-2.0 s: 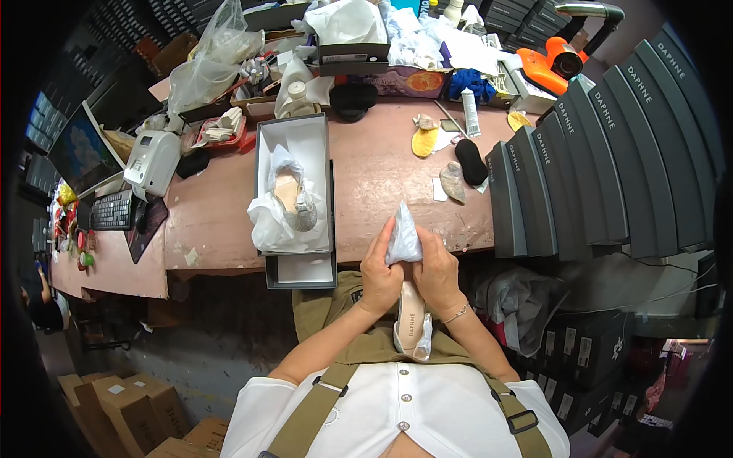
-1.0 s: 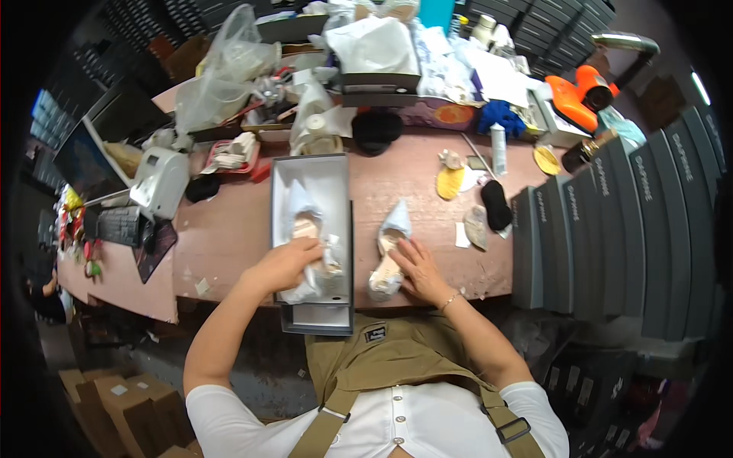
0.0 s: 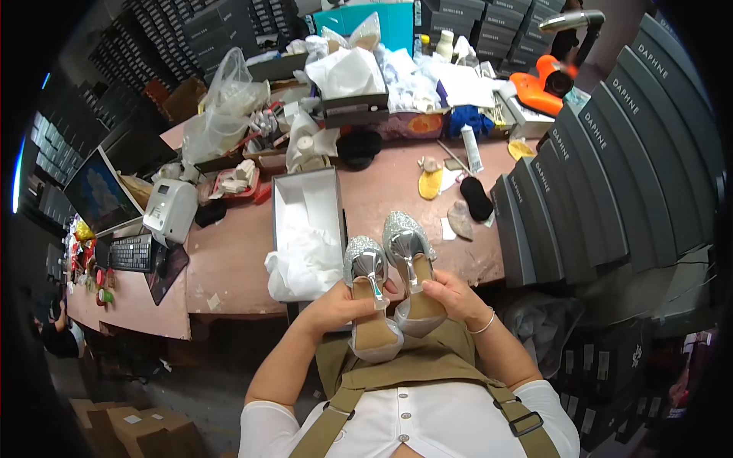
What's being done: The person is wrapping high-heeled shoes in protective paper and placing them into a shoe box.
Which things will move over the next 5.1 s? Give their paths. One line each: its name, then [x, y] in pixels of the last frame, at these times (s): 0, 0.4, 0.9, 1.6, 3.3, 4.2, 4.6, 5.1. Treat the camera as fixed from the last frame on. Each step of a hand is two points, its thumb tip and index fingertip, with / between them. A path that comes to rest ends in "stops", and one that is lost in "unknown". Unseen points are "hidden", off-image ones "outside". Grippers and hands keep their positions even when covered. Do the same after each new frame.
silver high-heeled shoe: [413, 273] [412, 287] [397, 244] [397, 244] [397, 244] [320, 243] [421, 204] [433, 271]
silver high-heeled shoe: [370, 295] [371, 304] [363, 289] [369, 300] [346, 303] [333, 252] stops
black shoe sponge: [476, 198] [476, 198] [476, 198] [382, 270] [410, 231] [401, 236] stops
left hand: [385, 300]/[390, 287] [385, 315]/[396, 304] [356, 270]/[369, 275] [368, 276]/[377, 277] [364, 325]/[367, 313] [296, 212]/[297, 209] [352, 267]/[357, 230] [291, 214]/[288, 213]
right hand: [421, 280]/[409, 284] [421, 301]/[408, 305] [420, 221]/[424, 221] [390, 299]/[377, 273] [409, 253]/[408, 230] [411, 265]/[412, 239] [359, 321]/[386, 228] [448, 325]/[428, 279]

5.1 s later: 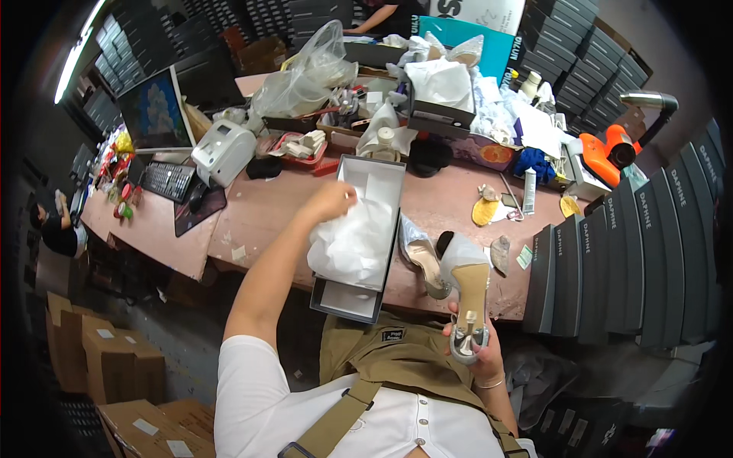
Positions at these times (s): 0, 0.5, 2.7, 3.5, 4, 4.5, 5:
silver high-heeled shoe: [467, 292] [425, 296] [515, 304] [397, 220] [393, 253] hidden hidden
white wrapping bag: [349, 240] [402, 223] [501, 307] [386, 221] [379, 242] [373, 226] [372, 242]
white wrapping bag: hidden [346, 243] [346, 243] [230, 182] [314, 267] [311, 266] [308, 265]
left hand: [353, 193]/[350, 193] [389, 245]/[382, 243] [396, 339]/[412, 293] [190, 192]/[188, 187] [373, 282]/[377, 280] [379, 278]/[380, 279] [372, 278]/[377, 274]
right hand: [475, 343]/[466, 296] [459, 353]/[442, 294] [517, 311]/[505, 287] [398, 252]/[400, 237] [396, 247]/[409, 230] [391, 238]/[396, 226] [386, 241]/[387, 241]

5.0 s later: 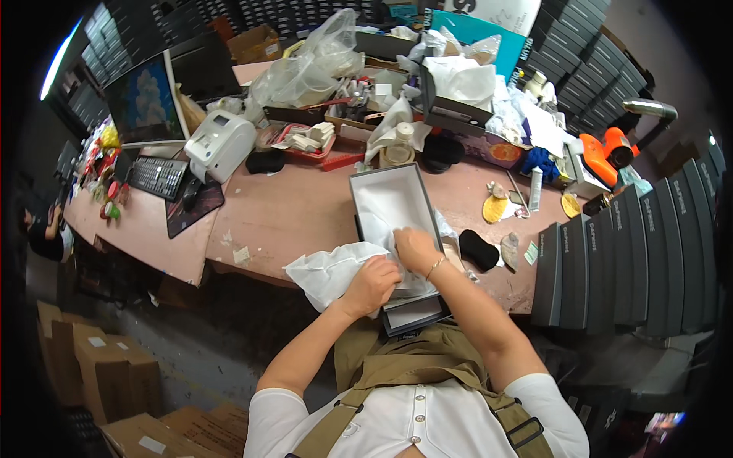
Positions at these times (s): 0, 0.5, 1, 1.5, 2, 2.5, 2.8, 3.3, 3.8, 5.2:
silver high-heeled shoe: [452, 246] [452, 246] [452, 246] [492, 252] [465, 265] [476, 250] [489, 269] [473, 295] [420, 306] hidden
white wrapping bag: [387, 243] [397, 243] [413, 244] [413, 244] [413, 244] [413, 244] [413, 244] [413, 244] [413, 244] hidden
white wrapping bag: [332, 273] [351, 259] [357, 222] [402, 222] [426, 243] [473, 247] [486, 263] [468, 291] [412, 306] [396, 240]
left hand: [391, 281]/[396, 276] [287, 218]/[283, 192] [358, 271]/[355, 265] [383, 213]/[377, 197] [416, 238]/[418, 227] [488, 331]/[517, 313] [493, 360]/[519, 347] [411, 298]/[429, 285] [365, 316]/[383, 250] [379, 280]/[366, 257]
right hand: [399, 241]/[400, 240] [370, 253]/[364, 253] [419, 236]/[421, 224] [509, 288]/[499, 270] [522, 272]/[489, 267] [493, 303]/[475, 280] [499, 288]/[483, 265] [487, 293]/[471, 269] [475, 307]/[449, 271] [452, 294]/[457, 282]

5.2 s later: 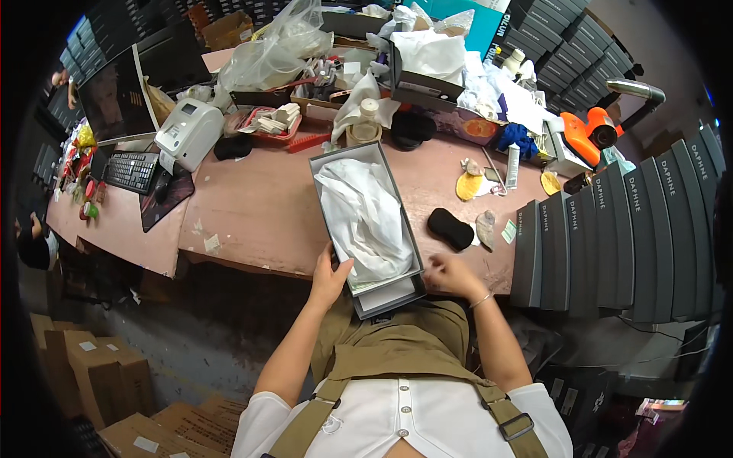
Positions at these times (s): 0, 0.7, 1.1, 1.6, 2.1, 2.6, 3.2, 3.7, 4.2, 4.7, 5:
gray shoe box: [365, 220] [304, 231] [328, 251] [338, 249] [323, 239] [687, 365] hidden hidden hidden hidden hidden
gray Daphne box lid: [387, 297] [417, 211] [360, 222] [341, 237] [331, 233] hidden hidden hidden hidden hidden hidden
white wrapping bag: [364, 220] [306, 233] [323, 255] hidden hidden hidden hidden hidden hidden hidden hidden
dark open shoe box: [427, 82] [427, 82] [427, 82] [427, 82] [427, 82] [427, 82] [427, 82] [427, 82] [420, 84] [430, 73] [376, 181]
rhinestone pointed high heel: hidden hidden hidden hidden hidden hidden hidden hidden [425, 20] outside [376, 100]
rhinestone pointed high heel: hidden hidden hidden hidden hidden hidden hidden hidden [453, 26] outside [439, 170]
crumpled white wrapping bags: [429, 55] [429, 55] [429, 55] [429, 55] [429, 55] [429, 55] [429, 55] [429, 55] [429, 55] [431, 42] [335, 252]
white tissue paper sheet: hidden hidden hidden hidden hidden hidden hidden hidden [401, 18] outside [315, 106]
left hand: [348, 262]/[334, 239] [275, 274]/[274, 260] [306, 258]/[297, 245] [311, 276]/[325, 275] [302, 273]/[319, 263] [590, 448]/[681, 364] [428, 274]/[445, 213] [436, 304]/[439, 264] [404, 70]/[372, 94] [399, 72]/[397, 76] [296, 283]/[298, 250]
right hand: [425, 275]/[431, 262] [453, 256]/[459, 230] [392, 238]/[410, 202] [375, 272]/[383, 252] [380, 281]/[377, 247] [622, 417]/[646, 389] unknown

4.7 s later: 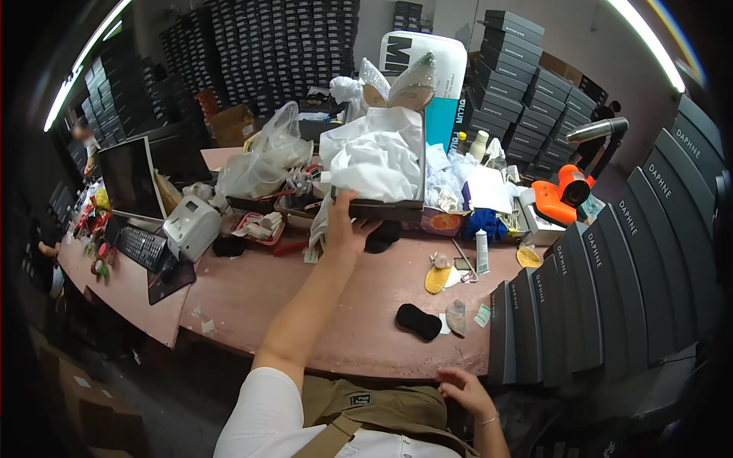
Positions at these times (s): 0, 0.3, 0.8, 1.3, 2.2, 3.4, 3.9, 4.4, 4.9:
dark open shoe box: [378, 183] [330, 288] [273, 340] stops
rhinestone pointed high heel: [373, 86] [316, 224] [242, 323] [242, 323] [237, 303] [347, 306] stops
rhinestone pointed high heel: [412, 86] [371, 279] [263, 337] [263, 337] [258, 348] [368, 311] stops
crumpled white wrapping bags: [372, 156] [292, 345] [280, 387] [373, 395] [346, 391] [264, 305] [264, 328] stops
white tissue paper sheet: [347, 94] [267, 233] [219, 324] [219, 324] [219, 324] [286, 383] [301, 372] [345, 363] [330, 341]
left hand: [345, 189]/[350, 190] [262, 367]/[268, 342] [268, 393]/[250, 376] [280, 356]/[268, 346] [243, 342]/[243, 320] [273, 390]/[277, 381] [289, 363]/[279, 360] [338, 349]/[342, 343] [291, 328]/[306, 318]
right hand: [442, 385]/[438, 371] [383, 378]/[384, 313] [315, 393]/[313, 349] [359, 392]/[352, 375] [342, 381]/[332, 356] [279, 320]/[259, 291] [315, 373]/[312, 354] [354, 386]/[358, 375] [370, 387]/[385, 383]

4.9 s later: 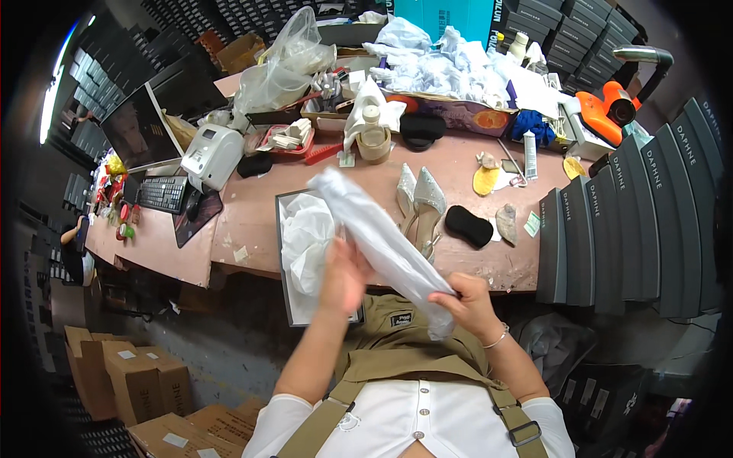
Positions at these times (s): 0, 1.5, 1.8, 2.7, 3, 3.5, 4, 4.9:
white tissue paper sheet: [384, 246] [398, 266] [421, 248] [472, 242] [434, 248] [452, 272] [434, 300] [427, 307]
left hand: [335, 236]/[351, 223] [380, 288]/[378, 278] [290, 281]/[284, 268] [329, 248]/[328, 237] [416, 310]/[414, 253] [408, 292]/[411, 285] [382, 298]/[391, 292] [377, 291]/[378, 279]
right hand: [426, 300]/[442, 295] [423, 268]/[427, 267] [480, 229]/[463, 222] [491, 234]/[482, 245] [467, 227]/[463, 234] [496, 233]/[495, 212] [494, 315]/[512, 249] [458, 297]/[457, 292]

